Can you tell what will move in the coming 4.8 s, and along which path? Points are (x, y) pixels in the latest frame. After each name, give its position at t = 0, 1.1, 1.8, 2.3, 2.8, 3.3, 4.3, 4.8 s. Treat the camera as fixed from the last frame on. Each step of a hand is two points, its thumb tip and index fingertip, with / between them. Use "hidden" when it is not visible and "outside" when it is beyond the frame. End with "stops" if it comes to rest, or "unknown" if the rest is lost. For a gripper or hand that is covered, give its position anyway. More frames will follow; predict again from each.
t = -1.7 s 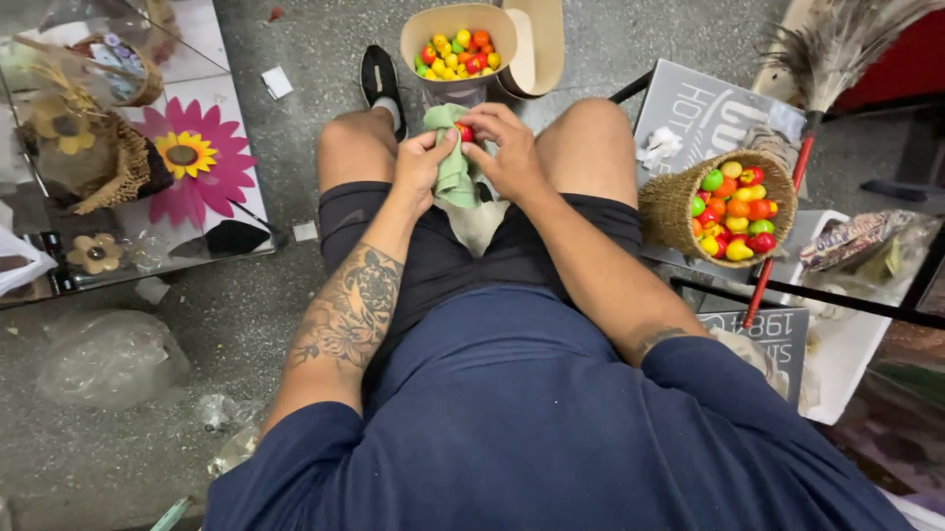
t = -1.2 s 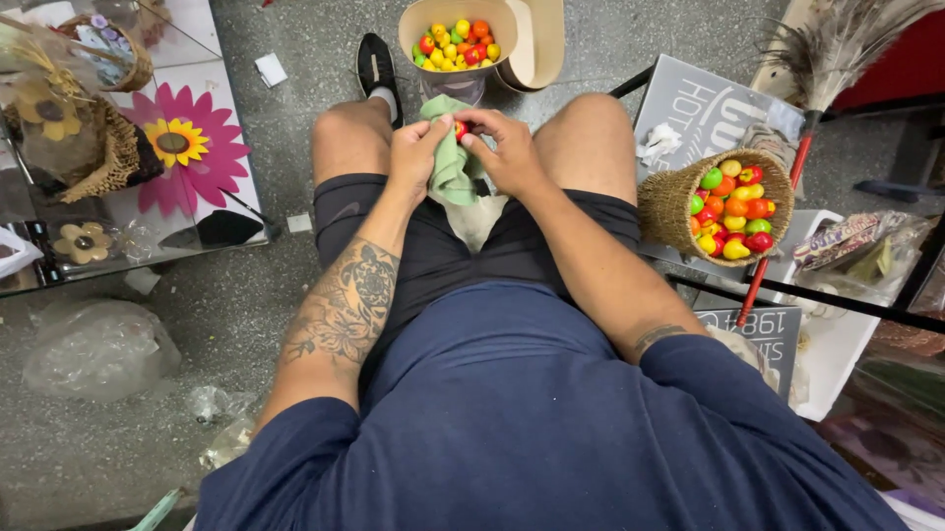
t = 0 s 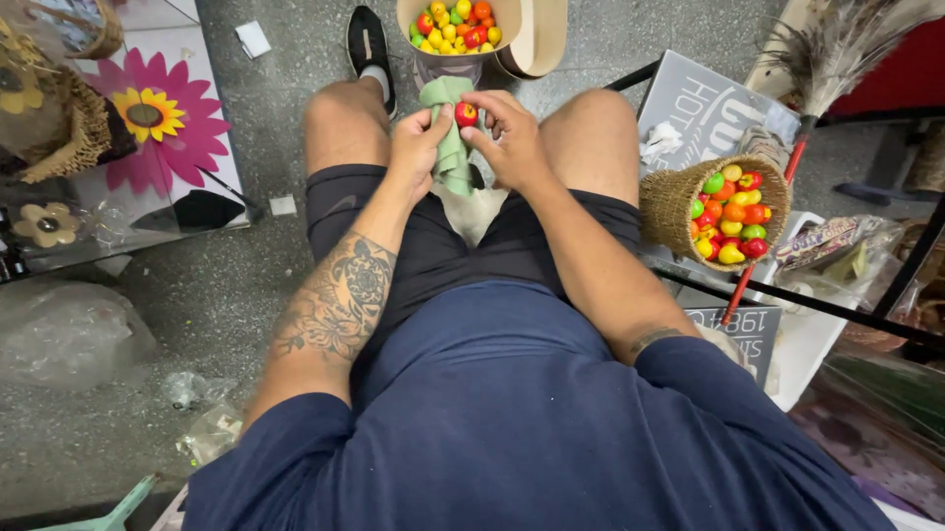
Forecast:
light green cloth: (449, 137) (419, 124) (443, 124) (466, 142) stops
left hand: (446, 111)/(457, 119) (415, 103)/(416, 108) (411, 95)/(432, 108) (441, 109)/(460, 112) (443, 114)/(459, 119) (440, 110)/(449, 116) (472, 108)/(469, 104) (468, 100)/(466, 111)
right hand: (469, 136)/(464, 100) (477, 60)/(502, 23) (752, 136)/(768, 129) (741, 229)/(750, 209) (718, 225)/(741, 198) (734, 215)/(748, 206) (505, 109)/(501, 100) (501, 119)/(494, 101)

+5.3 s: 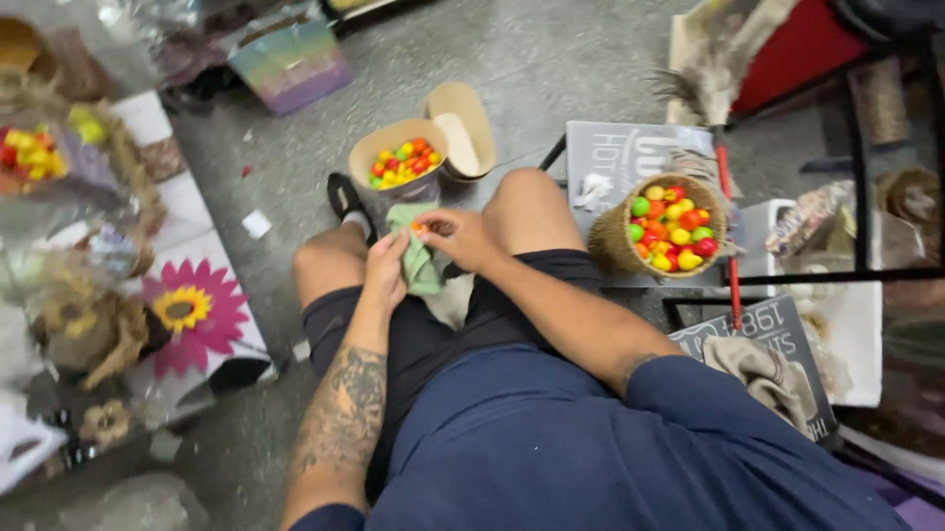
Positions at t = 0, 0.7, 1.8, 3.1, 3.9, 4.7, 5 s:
left hand: (404, 233)/(409, 231) (412, 231)/(415, 234) (407, 232)/(415, 240) (402, 227)/(412, 240) (385, 226)/(401, 229) (413, 235)/(410, 242) (404, 232)/(407, 248)
right hand: (424, 238)/(419, 224) (422, 256)/(401, 226) (428, 249)/(399, 225) (423, 241)/(406, 222) (430, 237)/(411, 218) (422, 247)/(396, 226) (427, 249)/(402, 220)

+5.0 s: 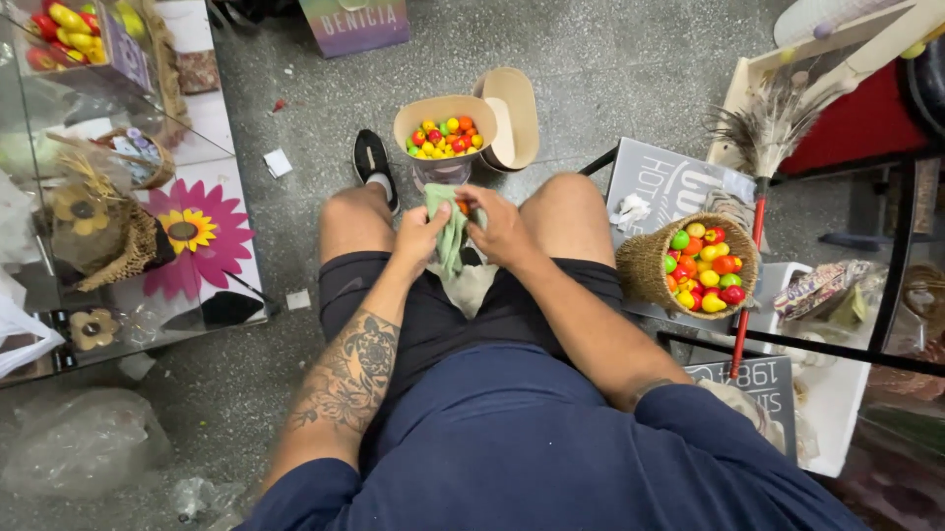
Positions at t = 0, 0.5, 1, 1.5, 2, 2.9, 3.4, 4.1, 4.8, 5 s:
light green cloth: (446, 229) (450, 217) (429, 207) (430, 209) (424, 210) (431, 209) (436, 212) (448, 214) (486, 236) (488, 235)
small artificial orange: (462, 207) (454, 207) (446, 208) hidden hidden (455, 170) (469, 151) hidden hidden hidden
left hand: (450, 203)/(449, 220) (455, 207)/(455, 218) (438, 204)/(441, 212) (441, 205)/(438, 216) (434, 207)/(434, 221) (418, 203)/(428, 209) (429, 206)/(434, 214) (448, 210)/(437, 191) (464, 228)/(467, 216) (461, 224)/(464, 213)
right hand: (473, 224)/(459, 190) (465, 230)/(452, 190) (445, 219)/(433, 187) (446, 217)/(426, 188) (429, 220)/(417, 189) (460, 176)/(466, 153) (473, 166)/(484, 147) (575, 173)/(579, 157) (681, 234)/(691, 222) (683, 240)/(693, 226)

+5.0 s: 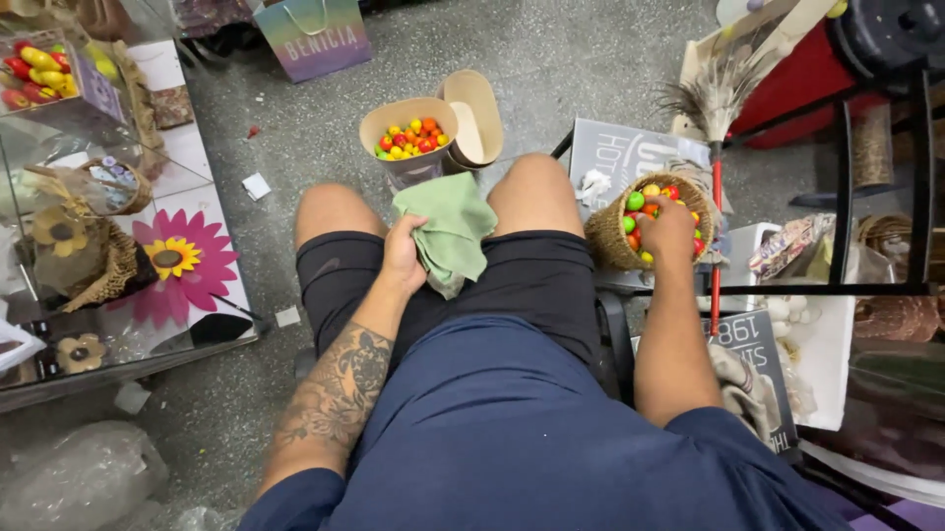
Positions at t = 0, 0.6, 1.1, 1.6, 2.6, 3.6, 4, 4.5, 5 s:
light green cloth: (449, 229) (433, 221) (418, 216) (408, 217) (404, 221) (406, 215) (402, 212) stops
small red artificial apple: hidden hidden (479, 157) (410, 197) (412, 201) (415, 199) (416, 198) (412, 198) (409, 197)
left hand: (421, 219)/(424, 211) (413, 212)/(413, 207) (402, 203)/(400, 200) (399, 189)/(403, 195) (402, 202)/(406, 205) (412, 209)/(407, 205) (405, 209)/(405, 206) (401, 206)/(400, 200) (400, 205)/(396, 198)
right hand: (639, 218)/(647, 205) (668, 215)/(680, 194) (488, 153)/(478, 143) (403, 208)/(403, 192) (412, 210)/(403, 194) (417, 203)/(413, 195) (413, 210)/(409, 190) (409, 208)/(406, 182) (408, 211)/(402, 189)

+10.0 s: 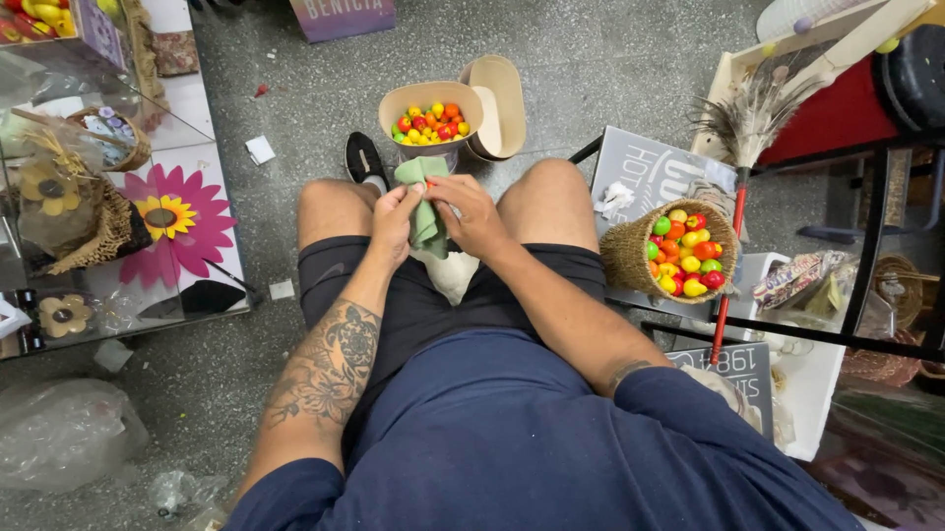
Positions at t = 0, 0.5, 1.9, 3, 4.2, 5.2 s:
light green cloth: (424, 207) (422, 207) (425, 212) (418, 194) (402, 196) (438, 197)
left hand: (420, 187)/(424, 189) (421, 188)/(421, 186) (427, 202)/(430, 210) (430, 214)/(416, 193) (389, 203)/(404, 203) (449, 221)/(463, 224)
right hand: (436, 199)/(423, 196) (434, 199)/(429, 196) (437, 214)/(428, 180) (444, 196)/(438, 185) (581, 148)/(584, 137) (731, 269)/(736, 253)

